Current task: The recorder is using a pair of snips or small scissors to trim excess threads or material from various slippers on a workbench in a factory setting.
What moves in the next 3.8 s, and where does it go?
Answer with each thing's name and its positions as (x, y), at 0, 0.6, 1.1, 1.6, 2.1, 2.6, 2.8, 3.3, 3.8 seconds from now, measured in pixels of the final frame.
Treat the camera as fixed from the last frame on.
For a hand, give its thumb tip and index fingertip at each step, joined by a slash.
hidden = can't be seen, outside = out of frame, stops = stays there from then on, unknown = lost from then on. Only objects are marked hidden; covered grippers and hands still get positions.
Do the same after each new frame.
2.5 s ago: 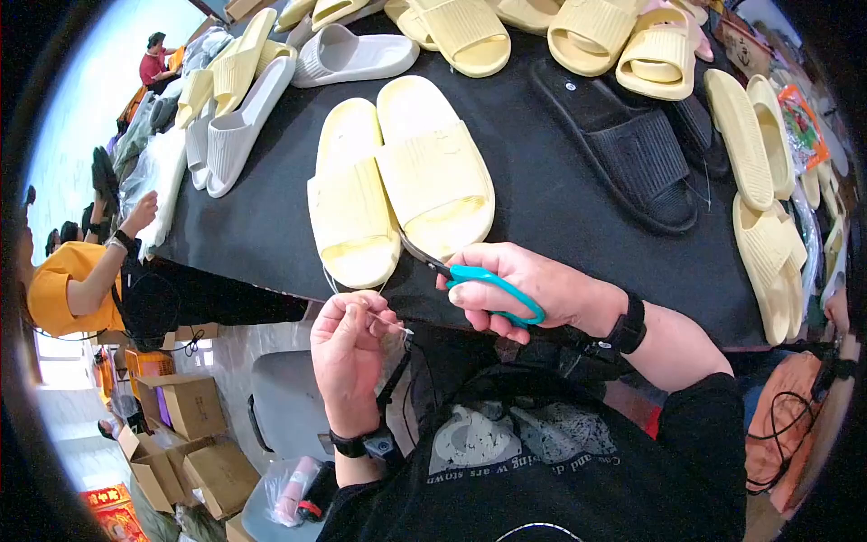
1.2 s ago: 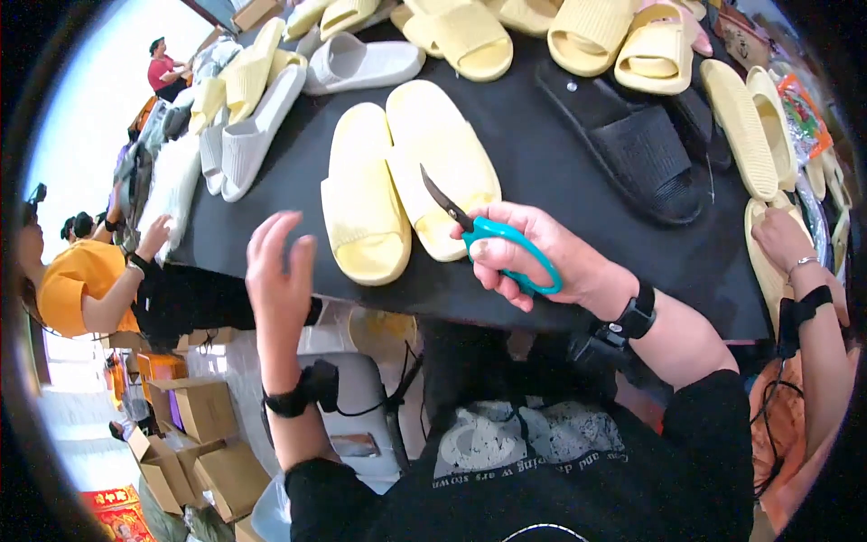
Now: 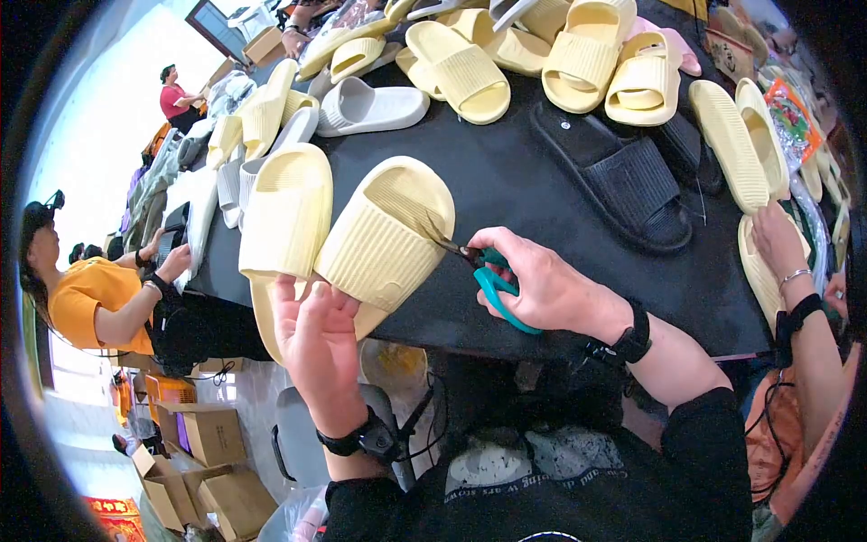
teal-handled scissors: (482, 271) (486, 271) (487, 262) (496, 249) (525, 213) (587, 169) (584, 162) (560, 182) (562, 184)
pale yellow slipper: (284, 237) (322, 219) (347, 224) (373, 219) (393, 213) (437, 176) (467, 196) (450, 214) (440, 232)
pale yellow slipper: (383, 247) (413, 249) (422, 277) (428, 302) (434, 323) (324, 214) (346, 255) (342, 250) (386, 284)
left hand: (317, 289)/(296, 250) (350, 296)/(327, 250) (379, 307)/(349, 260) (398, 325)/(371, 274) (400, 297)/(391, 259) (346, 269)/(355, 246) (330, 282)/(337, 269) (318, 273)/(293, 244) (315, 258)/(302, 245)
right hand: (484, 288)/(479, 247) (482, 287)/(481, 251) (481, 282)/(478, 239) (489, 276)/(489, 227) (496, 239)/(509, 192) (563, 175)/(566, 148) (566, 166)/(567, 144) (544, 191)/(544, 168) (542, 194)/(544, 171)

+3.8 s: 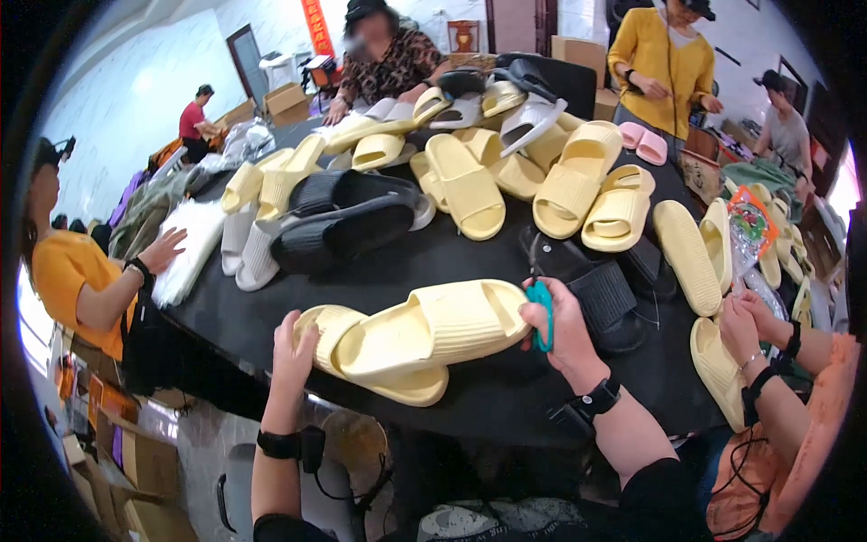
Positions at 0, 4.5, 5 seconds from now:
teal-handled scissors: (539, 298) (506, 332) (508, 333)
pale yellow slipper: (433, 328) (601, 193) (601, 193)
pale yellow slipper: (373, 366) (614, 209) (614, 209)
right hand: (522, 306)/(525, 287) (492, 326)/(489, 323) (495, 325)/(492, 321)

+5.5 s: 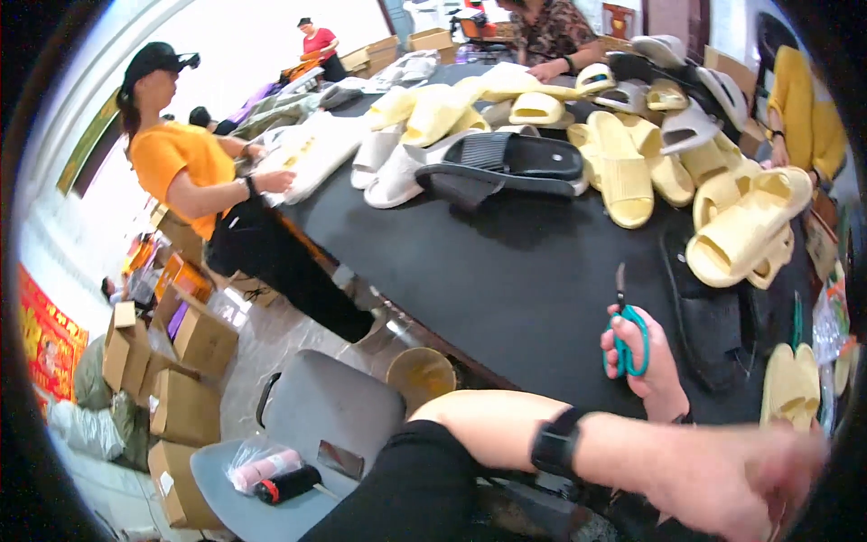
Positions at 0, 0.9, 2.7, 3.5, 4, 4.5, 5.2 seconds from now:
teal-handled scissors: (625, 328) (636, 296) (623, 320) (621, 326) (620, 324) (622, 322) (595, 338)
black ribbed slipper: (494, 187) (494, 187) (519, 256) (522, 262) (522, 270) (502, 241) (469, 212)
black ribbed slipper: (512, 154) (512, 154) (512, 154) (532, 185) (517, 211) (438, 273) (534, 283)
thin plastic tie: hidden hidden (474, 215) hidden hidden hidden (530, 200)
right hand: (618, 316)/(614, 311) (485, 161)/(493, 159) (612, 317)/(608, 314) (610, 321)/(606, 315) (609, 320)/(606, 314) (609, 321)/(606, 311) (581, 352)/(598, 312)

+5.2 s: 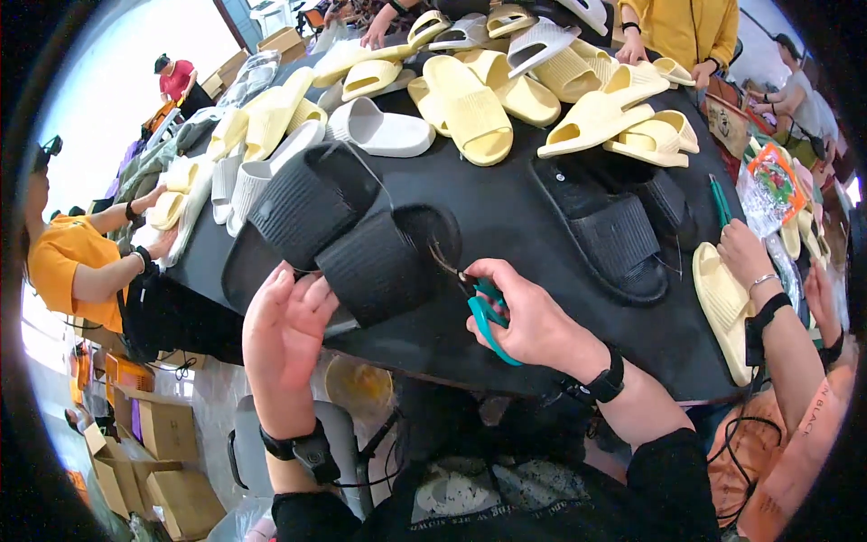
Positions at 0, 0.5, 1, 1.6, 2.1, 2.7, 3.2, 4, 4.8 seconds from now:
teal-handled scissors: (478, 301) (481, 298) (487, 293) (499, 273) (520, 261) (533, 239) (526, 250) (513, 263) (513, 256)
black ribbed slipper: (295, 220) (317, 216) (327, 219) (368, 223) (403, 221) (395, 214) (375, 221) (374, 232) (395, 211)
black ribbed slipper: (383, 268) (403, 258) (416, 268) (454, 304) (480, 318) (478, 256) (434, 268) (432, 272) (450, 261)
thin plastic tie: (371, 176) (384, 173) (406, 179) (459, 171) (471, 193) (459, 183) stops
left hand: (281, 274)/(295, 261) (289, 282)/(308, 253) (321, 302)/(320, 249) (376, 332)/(359, 273) (379, 332)/(362, 269) (403, 266)/(372, 222) (371, 292)/(348, 257) (388, 306)/(381, 283) (380, 293)/(373, 264)
right hand: (468, 321)/(472, 272) (473, 316)/(479, 273) (475, 311)/(482, 270) (492, 295)/(500, 241) (503, 275)/(519, 228) (513, 257)/(527, 219) (511, 267)/(513, 234) (496, 271)/(496, 249) (498, 266)/(500, 244)

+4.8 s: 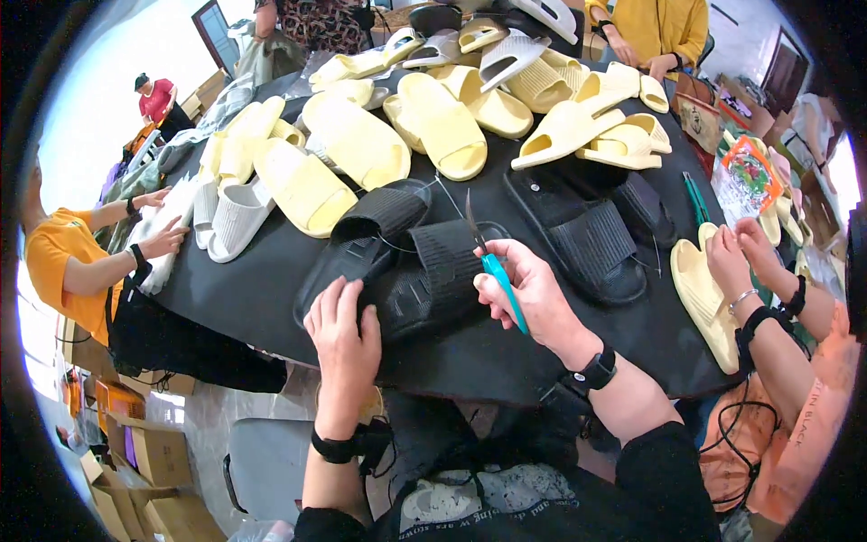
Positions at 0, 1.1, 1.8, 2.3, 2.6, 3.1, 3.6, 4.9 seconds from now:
teal-handled scissors: (492, 267) (483, 276) (482, 282) (481, 281) (480, 283) (476, 286) (472, 288) (467, 290)
thin plastic tie: (431, 203) (415, 249) (401, 256) (394, 242) (395, 244) (394, 249) (393, 247) (390, 238)
left hand: (365, 310)/(357, 283) (393, 252)/(392, 245) (370, 243)/(380, 244) (340, 239)/(363, 242) (343, 245)/(362, 248) (341, 246)/(354, 251) (339, 248)/(351, 255) (338, 241)/(350, 245)
right hand: (478, 278)/(479, 257) (468, 287)/(469, 263) (465, 288)/(468, 264) (465, 292)/(466, 266) (466, 294)/(467, 267) (462, 298)/(466, 272) (460, 304)/(459, 275) (455, 311)/(448, 273)

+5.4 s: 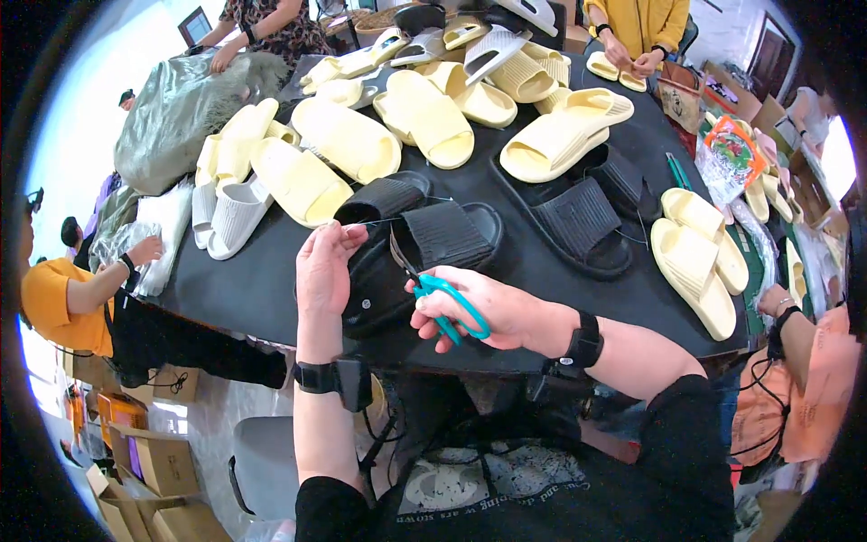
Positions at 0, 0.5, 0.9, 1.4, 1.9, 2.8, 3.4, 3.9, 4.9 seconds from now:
teal-handled scissors: (433, 287) (426, 276) (427, 278) (426, 290) (416, 281) (443, 254) (474, 215) (475, 216) (467, 226)
black ribbed slipper: (371, 214) (371, 214) (371, 214) (371, 214) (371, 214) (371, 214) (371, 214) (371, 214) (362, 262)
thin plastic tie: (386, 220) (382, 225) (383, 227) (381, 228) (382, 231) (335, 280) (325, 361) hidden hidden
left hand: (333, 224)/(343, 230) (338, 230)/(347, 233) (339, 232)/(349, 234) (337, 231)/(347, 234) (344, 238)/(351, 243) (296, 287)/(311, 288) (237, 402)/(244, 414) (286, 360)/(281, 353) (301, 313)/(307, 292)
right hand: (418, 305)/(410, 291) (411, 283)/(404, 278) (413, 289)/(407, 283) (416, 301)/(404, 296) (401, 289)/(394, 283) (424, 275)/(423, 248) (472, 223)/(479, 195) (471, 224)/(482, 200) (459, 238)/(468, 208)

